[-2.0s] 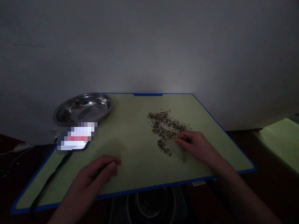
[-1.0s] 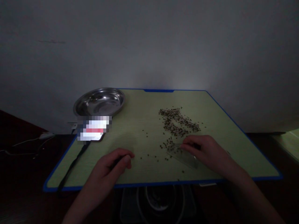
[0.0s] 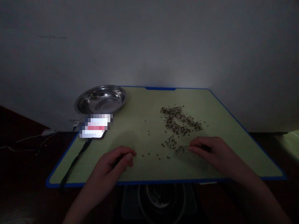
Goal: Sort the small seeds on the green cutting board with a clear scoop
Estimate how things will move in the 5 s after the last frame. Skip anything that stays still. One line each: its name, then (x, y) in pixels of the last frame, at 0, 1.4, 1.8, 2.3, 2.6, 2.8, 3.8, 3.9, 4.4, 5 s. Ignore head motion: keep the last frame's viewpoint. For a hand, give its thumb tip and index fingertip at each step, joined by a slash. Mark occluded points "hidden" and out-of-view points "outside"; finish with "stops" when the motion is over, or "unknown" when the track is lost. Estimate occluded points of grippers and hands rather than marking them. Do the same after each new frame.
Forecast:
clear plastic semicircular scoop: (190, 157) (173, 164) (170, 154) (178, 128) (148, 121) (147, 128) (165, 160) (175, 136) (179, 137) (183, 114)
pile of small seeds: (179, 121) (179, 121) (179, 121) (179, 121) (179, 121) (179, 121) (179, 121) (179, 121) (179, 121) (179, 114)
left hand: (131, 155)/(135, 158) (131, 155)/(135, 160) (130, 155)/(135, 159) (130, 155)/(135, 159) (128, 154)/(131, 161) (128, 154)/(131, 162) (126, 153)/(130, 159) (126, 153)/(130, 158) (128, 151)/(128, 160) (127, 150)/(128, 160)
right hand: (187, 147)/(189, 154) (169, 153)/(172, 158) (171, 143)/(173, 146) (178, 121)/(179, 125) (146, 115)/(145, 117) (144, 122)/(143, 123) (163, 149)/(165, 154) (177, 129)/(179, 135) (180, 132)/(179, 136) (183, 109)/(181, 111)

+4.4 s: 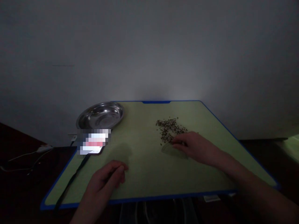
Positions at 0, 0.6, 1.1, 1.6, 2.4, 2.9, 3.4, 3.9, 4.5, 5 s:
clear plastic semicircular scoop: (175, 150) (178, 126) (178, 109) (159, 115) (161, 127) (163, 126) (167, 134) (178, 142) (182, 147) (165, 145)
pile of small seeds: (171, 129) (175, 127) (174, 127) (174, 127) (168, 134) (167, 136) (170, 138) (172, 132) stops
right hand: (175, 145)/(175, 149) (178, 122)/(177, 124) (174, 108)/(175, 104) (156, 113)/(156, 110) (160, 122)/(159, 124) (161, 122)/(159, 123) (166, 130)/(164, 131) (176, 138)/(177, 142) (178, 143)/(178, 147) (165, 141)/(164, 145)

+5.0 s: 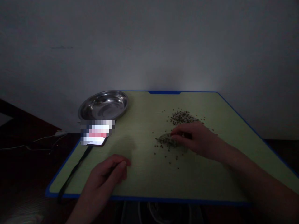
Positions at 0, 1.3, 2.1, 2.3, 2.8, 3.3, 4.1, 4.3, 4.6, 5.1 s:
clear plastic semicircular scoop: (173, 141) (170, 146) (167, 145) (166, 145) (158, 145) (144, 147) (181, 152) (180, 145) (179, 160) (168, 188)
right hand: (173, 137)/(172, 140) (169, 141)/(169, 144) (166, 140)/(166, 143) (165, 140)/(166, 142) (158, 140)/(158, 141) (142, 141)/(140, 143) (179, 143)/(178, 146) (179, 141)/(178, 144) (178, 152)/(177, 156) (164, 178)/(163, 181)

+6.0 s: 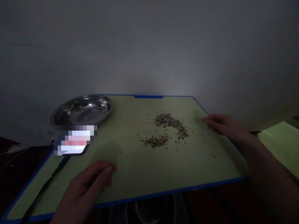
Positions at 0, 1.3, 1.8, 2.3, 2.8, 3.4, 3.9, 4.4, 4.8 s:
clear plastic semicircular scoop: (204, 126) (144, 119) (149, 142) (165, 151) (167, 159) (162, 185) (153, 185) (145, 182) (142, 180)
pile of small seeds: (168, 126) (161, 129) (161, 138) (163, 130) (167, 131) stops
right hand: (203, 121)/(204, 123) (141, 115)/(140, 116) (145, 135)/(143, 138) (163, 143)/(163, 147) (165, 151)/(164, 154) (158, 176)/(157, 180) (151, 176)/(151, 181) (145, 175)/(145, 179) (145, 175)/(143, 178)

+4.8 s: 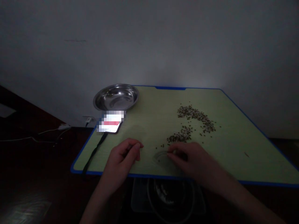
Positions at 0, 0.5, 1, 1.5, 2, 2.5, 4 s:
clear plastic semicircular scoop: (167, 161) (192, 152) (149, 138) (161, 153) (174, 166) (199, 141) (186, 140)
left hand: (140, 145)/(142, 151) (140, 145)/(143, 152) (137, 142)/(139, 146) (138, 142)/(139, 144) (138, 142)/(140, 143) (138, 142)/(139, 146) (139, 143)/(141, 147)
right hand: (170, 157)/(168, 159) (193, 145)/(192, 149) (147, 133)/(147, 135) (157, 146)/(156, 148) (168, 159)/(167, 162) (191, 134)/(192, 140) (182, 134)/(183, 138)

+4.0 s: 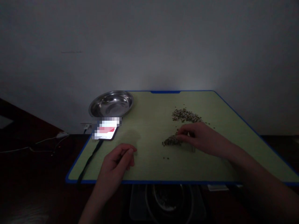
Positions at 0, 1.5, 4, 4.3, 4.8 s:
clear plastic semicircular scoop: (181, 144) (172, 171) (158, 116) (161, 120) (135, 137)
pile of small seeds: (185, 123) (186, 123) (183, 119) (190, 118) (190, 118)
left hand: (134, 149)/(136, 153) (134, 150)/(137, 154) (133, 149)/(135, 158) (134, 149)/(135, 157) (118, 145)/(121, 149)
right hand: (177, 138)/(178, 142) (169, 165)/(170, 169) (154, 112)/(154, 110) (159, 116)/(159, 118) (139, 130)/(136, 131)

